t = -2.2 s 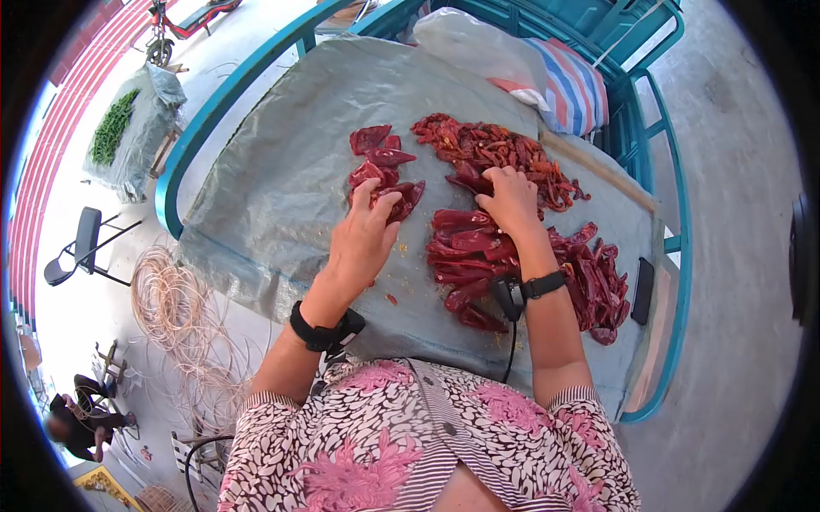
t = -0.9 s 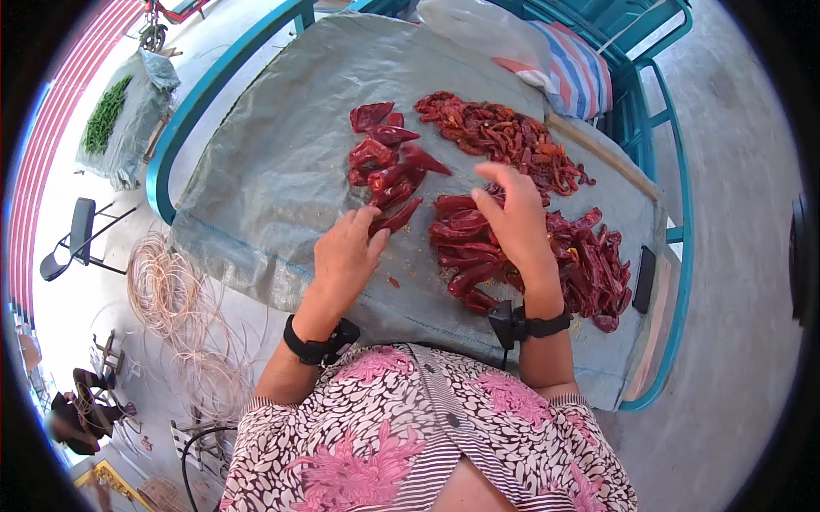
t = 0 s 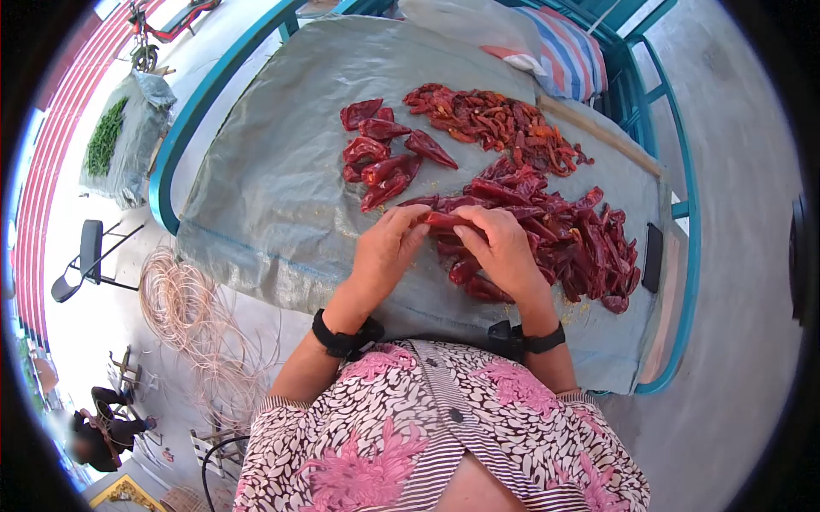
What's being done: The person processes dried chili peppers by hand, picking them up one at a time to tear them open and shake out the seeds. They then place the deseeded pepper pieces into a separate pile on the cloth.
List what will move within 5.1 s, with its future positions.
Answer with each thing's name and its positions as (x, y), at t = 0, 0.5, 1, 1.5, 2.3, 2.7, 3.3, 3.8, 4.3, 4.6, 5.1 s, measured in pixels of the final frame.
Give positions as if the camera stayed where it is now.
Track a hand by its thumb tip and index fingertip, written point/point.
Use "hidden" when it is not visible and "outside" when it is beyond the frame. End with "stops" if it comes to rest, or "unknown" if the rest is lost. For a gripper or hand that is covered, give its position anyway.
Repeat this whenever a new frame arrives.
slender dried red chili: (442, 220) (394, 156) hidden hidden hidden hidden hidden hidden hidden hidden hidden
dark dried red chili: (420, 204) (420, 204) (434, 193) (439, 193) hidden hidden hidden hidden hidden hidden hidden
glossy dried red chili: hidden hidden hidden hidden hidden (480, 195) (456, 194) (456, 194) (456, 194) (456, 194) hidden
wrinkled dried red chili: hidden hidden hidden hidden hidden hidden hidden hidden hidden (486, 216) (462, 207)
left hand: (427, 234)/(424, 203) (410, 204)/(395, 174) (430, 228)/(431, 210) (416, 217)/(412, 203) (426, 227)/(436, 198) (418, 211)/(407, 186) (424, 223)/(433, 207) (432, 233)/(439, 222) (405, 204)/(397, 186) (420, 211)/(411, 186) (449, 243)/(435, 193)
right hand: (459, 233)/(459, 213) (474, 225)/(470, 195) (468, 209)/(462, 199) (481, 190)/(484, 174) (457, 214)/(463, 196) (488, 197)/(493, 183) (512, 226)/(508, 203) (516, 202)/(519, 183) (493, 217)/(489, 189) (505, 209)/(500, 198) (487, 209)/(474, 192)

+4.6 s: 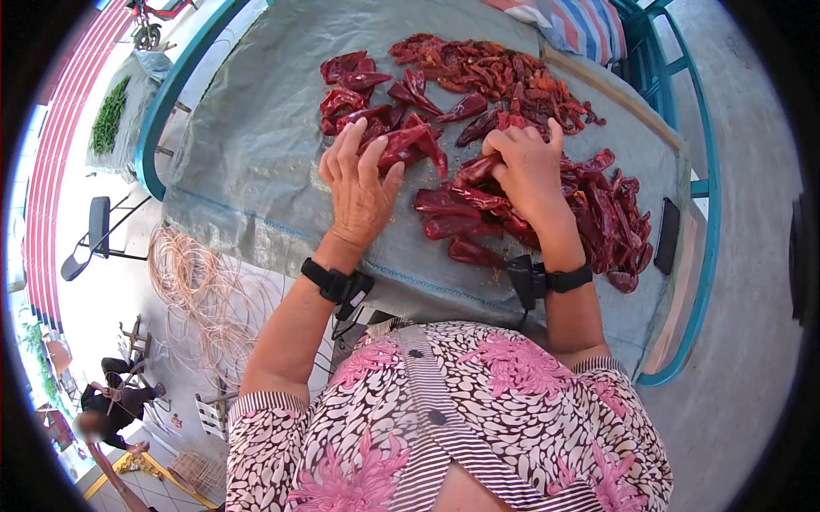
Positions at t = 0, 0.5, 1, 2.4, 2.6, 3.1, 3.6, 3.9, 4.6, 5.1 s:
wrinkled dried red chili: (477, 170) (442, 157) (421, 158) hidden hidden hidden hidden hidden hidden hidden
long bright red dried chili: hidden hidden hidden hidden hidden hidden hidden hidden (509, 172) (437, 211)
left hand: (399, 163)/(384, 135) (427, 197)/(410, 142) (393, 167)/(391, 152) (399, 170)/(394, 149) (393, 163)/(380, 141) (405, 166)/(393, 133) (407, 168)/(397, 134) (411, 169)/(401, 135) (410, 167)/(400, 134) (421, 173)/(407, 138)
right hand: (498, 164)/(492, 150) (473, 161)/(455, 140) (450, 142)/(447, 128) (425, 170)/(424, 144) (472, 145)/(473, 107) (515, 148)/(516, 135) (503, 123)/(513, 103) (488, 163)/(492, 132) (499, 137)/(504, 120) (488, 209)/(491, 173)

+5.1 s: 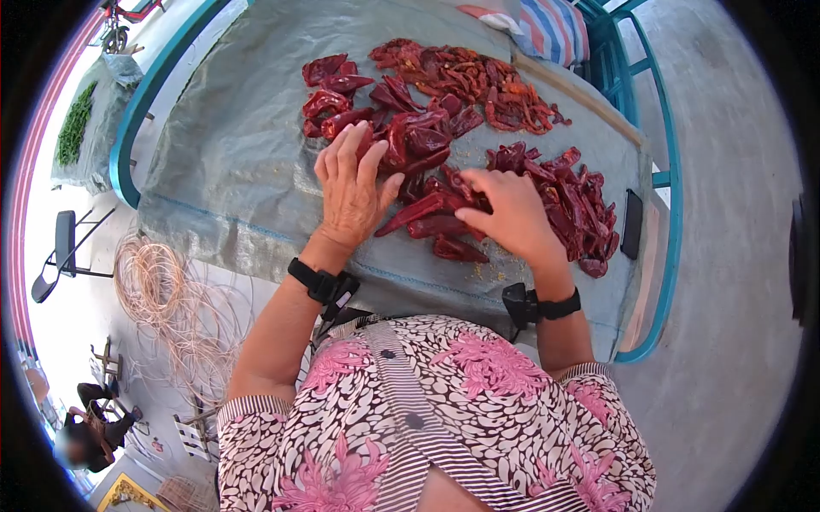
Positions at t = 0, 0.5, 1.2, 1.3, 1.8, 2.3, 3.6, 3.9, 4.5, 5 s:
tapered dried red chili: (459, 250) (459, 250) (459, 250) (459, 250) (459, 250) (459, 250) (459, 250) (459, 250) (465, 254) (472, 204)
plump dried red chili: (438, 227) (438, 227) (438, 227) (438, 227) (445, 217) (395, 202) hidden hidden hidden hidden
long bright red dried chili: (415, 212) (354, 162) (351, 164) (351, 164) hidden hidden hidden hidden hidden hidden
left hand: (400, 175)/(388, 141) (417, 217)/(412, 197) (418, 235)/(426, 210) (412, 232)/(419, 210) (391, 191)/(393, 164) (328, 221)/(339, 195) (431, 219)/(446, 197) (433, 207)/(444, 178) (443, 250)/(451, 228) (441, 234)/(454, 218)
right hand: (465, 209)/(468, 174) (486, 189)/(497, 154) (474, 204)/(476, 194) (491, 201)/(495, 193) (456, 230)/(453, 208) (484, 193)/(487, 164) (468, 221)/(469, 192) (500, 208)/(504, 173) (504, 252)/(507, 223) (505, 221)/(518, 193)

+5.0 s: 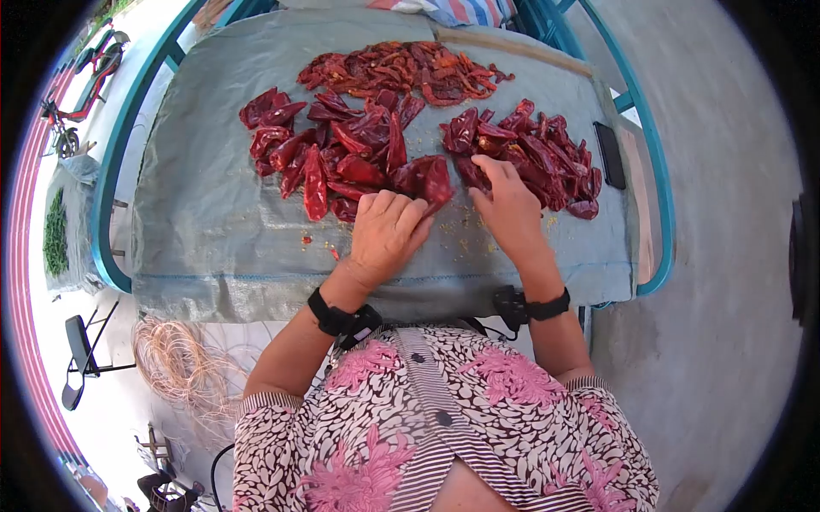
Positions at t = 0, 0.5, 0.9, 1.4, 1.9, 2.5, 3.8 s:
narrow dried red chili: hidden (450, 198) (445, 205) (438, 194) (404, 143) hidden hidden
left hand: (417, 225)/(423, 205) (423, 222)/(439, 187) (420, 221)/(424, 197) (419, 215)/(418, 192) (390, 168)/(384, 136) (466, 162)/(453, 132) (451, 231)/(464, 199)
right hand: (475, 192)/(478, 160) (468, 216)/(464, 184) (482, 142)/(477, 105) (475, 134)/(473, 112) (461, 160)/(454, 127) (480, 114)/(459, 115) (508, 159)/(506, 139)

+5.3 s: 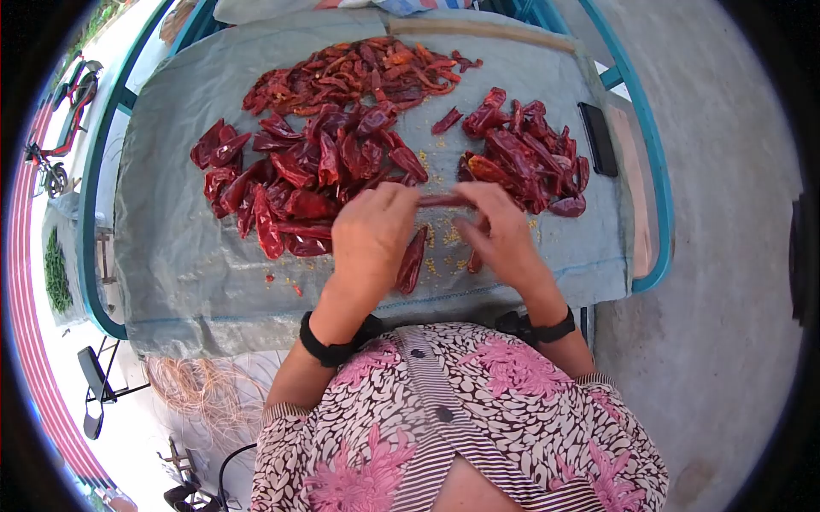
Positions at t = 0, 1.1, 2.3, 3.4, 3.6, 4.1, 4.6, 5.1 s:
wide dried red chili: hidden hidden hidden hidden hidden (498, 146) (455, 160) (439, 153)
left hand: (401, 213)/(414, 189) (376, 182)/(375, 144) (392, 199)/(382, 156) (402, 246)/(393, 196) (401, 242)/(390, 197) (401, 241)/(388, 196) (402, 239)/(387, 198) (395, 238)/(380, 202)
right hand: (464, 222)/(458, 188) (465, 207)/(470, 170) (475, 228)/(477, 203) (459, 125)/(446, 110) (456, 128)/(448, 117) (503, 160)/(509, 131) (483, 173)/(480, 142) (474, 131)/(445, 115)

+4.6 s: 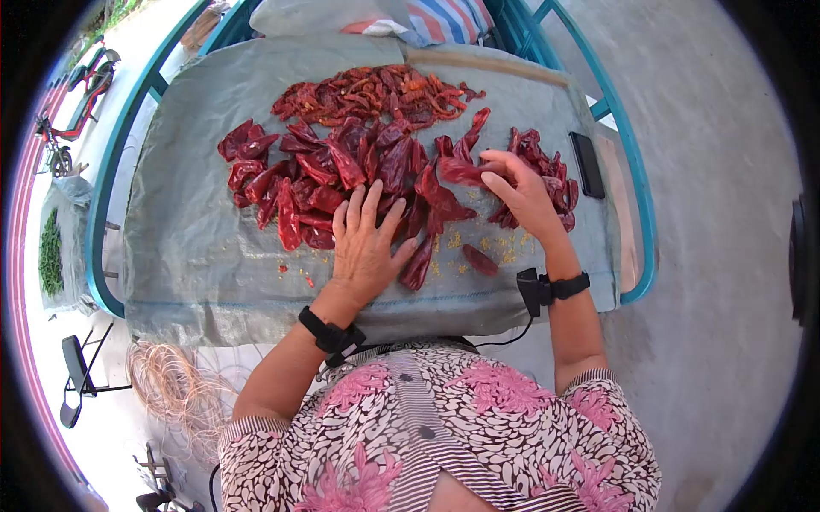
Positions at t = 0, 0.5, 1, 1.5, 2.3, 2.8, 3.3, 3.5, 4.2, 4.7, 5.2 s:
long creased dried chili: (418, 261) (418, 261) (418, 261) (418, 261) (418, 261) (418, 261) (425, 248) (427, 242) (439, 218) hidden hidden
short dried red chili: (479, 260) (479, 260) (479, 260) (479, 260) (479, 260) (479, 260) (479, 260) (479, 260) (479, 260) (473, 259) (473, 238)
shiny dried red chili: hidden hidden hidden (488, 170) (491, 166) (466, 178) stops
oblong dried red chili: hidden hidden hidden hidden hidden (496, 217) (474, 224) (455, 209) (432, 202) (426, 204) (426, 204)
small bright red dried chili: hidden hidden hidden hidden hidden (526, 170) (526, 170) (526, 170) (507, 160) (496, 165) (493, 201)
left hand: (410, 241)/(400, 202) (404, 241)/(393, 206) (401, 239)/(387, 206) (402, 238)/(386, 204) (399, 239)/(381, 208) (406, 236)/(391, 203) (476, 239)/(491, 210) (454, 224)/(461, 202) (470, 220)/(478, 203) (467, 268)/(476, 252) (427, 279)/(434, 266)
right hand: (485, 185)/(483, 159) (477, 153)/(453, 137) (473, 157)/(464, 133) (492, 184)/(478, 172) (518, 170)/(515, 147) (516, 229)/(505, 205) (492, 233)/(495, 201) (506, 223)/(509, 194) (517, 180)/(519, 164) (505, 175)/(497, 157) (530, 213)/(528, 181)

